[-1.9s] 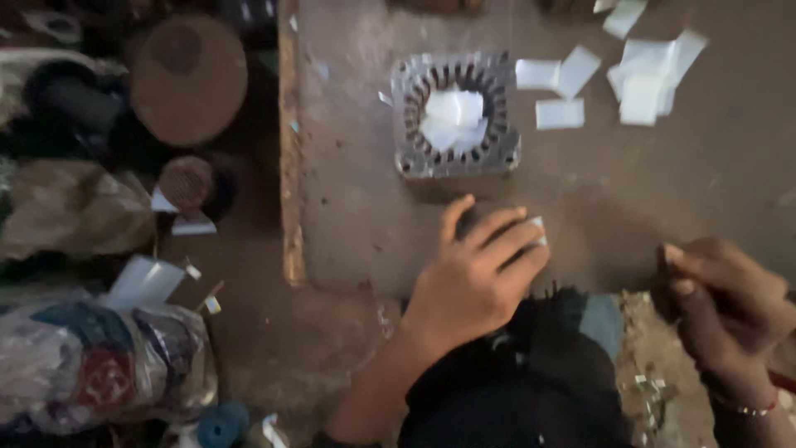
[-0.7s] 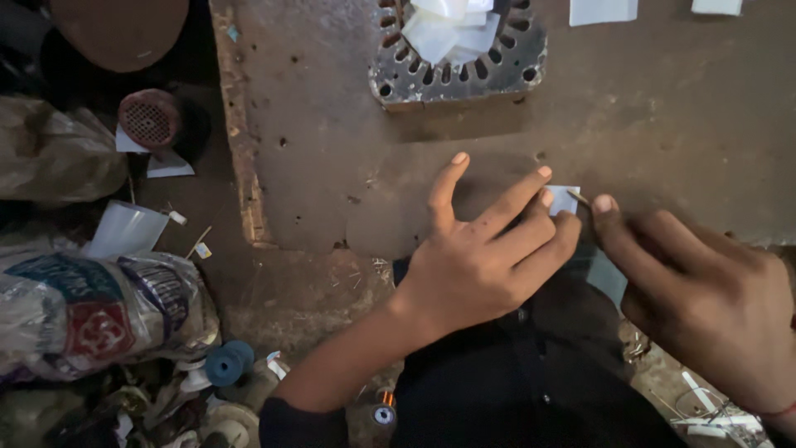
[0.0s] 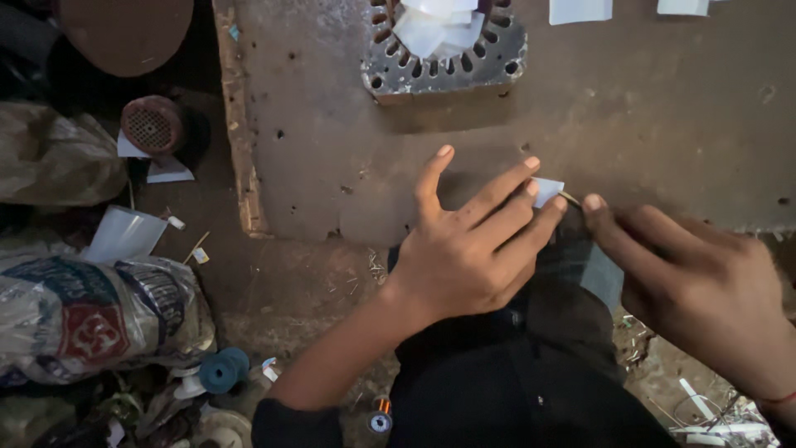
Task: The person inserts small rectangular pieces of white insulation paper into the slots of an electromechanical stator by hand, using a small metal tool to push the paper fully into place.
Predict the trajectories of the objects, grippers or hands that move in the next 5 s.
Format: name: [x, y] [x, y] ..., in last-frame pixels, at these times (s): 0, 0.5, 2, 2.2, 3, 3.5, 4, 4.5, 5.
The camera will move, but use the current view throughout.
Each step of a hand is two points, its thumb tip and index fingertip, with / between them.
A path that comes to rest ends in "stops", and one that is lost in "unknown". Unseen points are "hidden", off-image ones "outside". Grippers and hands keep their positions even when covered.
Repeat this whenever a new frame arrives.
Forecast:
thin metal tool: [571, 199] [578, 216] [747, 103] [722, 111] [564, 186] [564, 186] [564, 185] [628, 169] [648, 142]
white insulation paper piece: [581, 9] [581, 9] [585, 38] [556, 137] [546, 181] [542, 180] [540, 176] [542, 167] [544, 158]
left hand: [538, 239]/[553, 205] [536, 234]/[560, 199] [586, 110]/[579, 54] [554, 183]/[553, 150] [536, 232]/[549, 202] [536, 227]/[548, 192] [538, 229]/[549, 180] [547, 226]/[546, 176] [553, 230]/[552, 194]
right hand: [644, 264]/[588, 200] [687, 257]/[618, 213] [750, 141]/[739, 113] [715, 154]/[714, 133] [626, 251]/[587, 189] [626, 246]/[589, 188] [644, 228]/[591, 185] [675, 204]/[653, 163] [690, 193]/[679, 136]

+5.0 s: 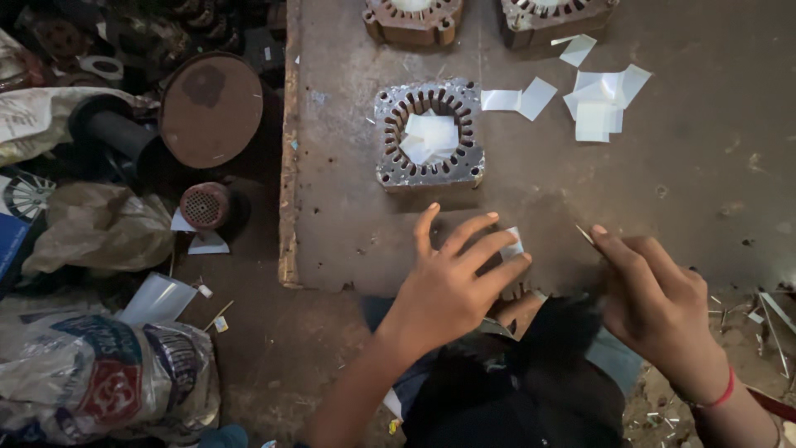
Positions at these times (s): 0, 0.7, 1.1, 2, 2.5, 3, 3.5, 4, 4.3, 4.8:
thin metal tool: [585, 234] [560, 247] [546, 238] [524, 271] [744, 223] [637, 196] [721, 200] [538, 253] [528, 266] [529, 251]
white insulation paper piece: [510, 243] [513, 238] [525, 242] [503, 246] [442, 135] hidden hidden hidden hidden hidden
white insulation paper piece: hidden hidden hidden [753, 216] [774, 226] [571, 213] [540, 237] [513, 257] [517, 255] [514, 250]
left hand: [520, 297]/[518, 269] [509, 270]/[523, 245] [518, 278]/[527, 254] [504, 287]/[508, 254] [448, 162]/[448, 150] [523, 214]/[543, 186] [535, 252]/[547, 231] [518, 286]/[517, 259] [510, 296]/[519, 272] [509, 282]/[513, 263]
right hand: [623, 272]/[601, 229] [606, 292]/[580, 246] [598, 306]/[559, 238] [602, 314]/[537, 266] [738, 241]/[752, 220] [615, 219]/[604, 196] [665, 224]/[648, 198] [595, 299]/[554, 256] [601, 322]/[546, 266] [586, 322]/[542, 255]

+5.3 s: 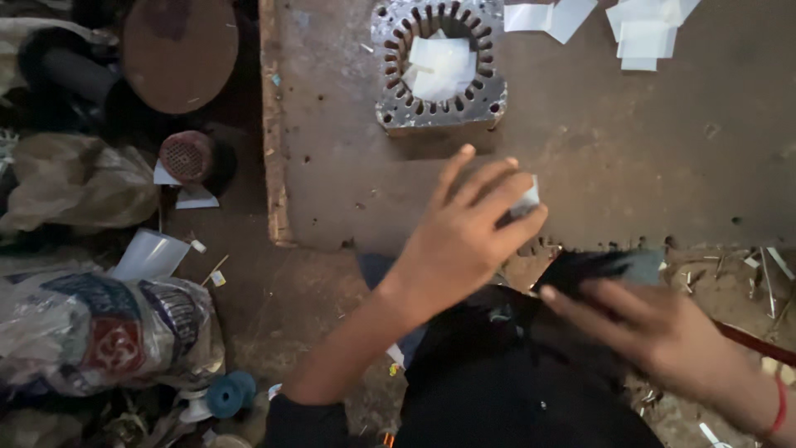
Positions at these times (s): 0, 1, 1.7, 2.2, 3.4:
thin metal tool: [547, 206] [546, 211] [637, 196] [640, 196] [556, 211]
white insulation paper piece: [525, 197] [521, 202] [439, 46] [428, 50] [428, 50]
white insulation paper piece: [526, 17] [526, 17] [526, 17] [515, 19] [537, 208]
left hand: [526, 229]/[534, 207] [520, 247]/[524, 209] [476, 93]/[483, 79] [506, 69]/[518, 43] [538, 245]/[539, 215]
right hand: [615, 322]/[550, 280] [608, 274]/[561, 215] [653, 217]/[645, 197] [657, 213]/[650, 194] [615, 277]/[571, 220]

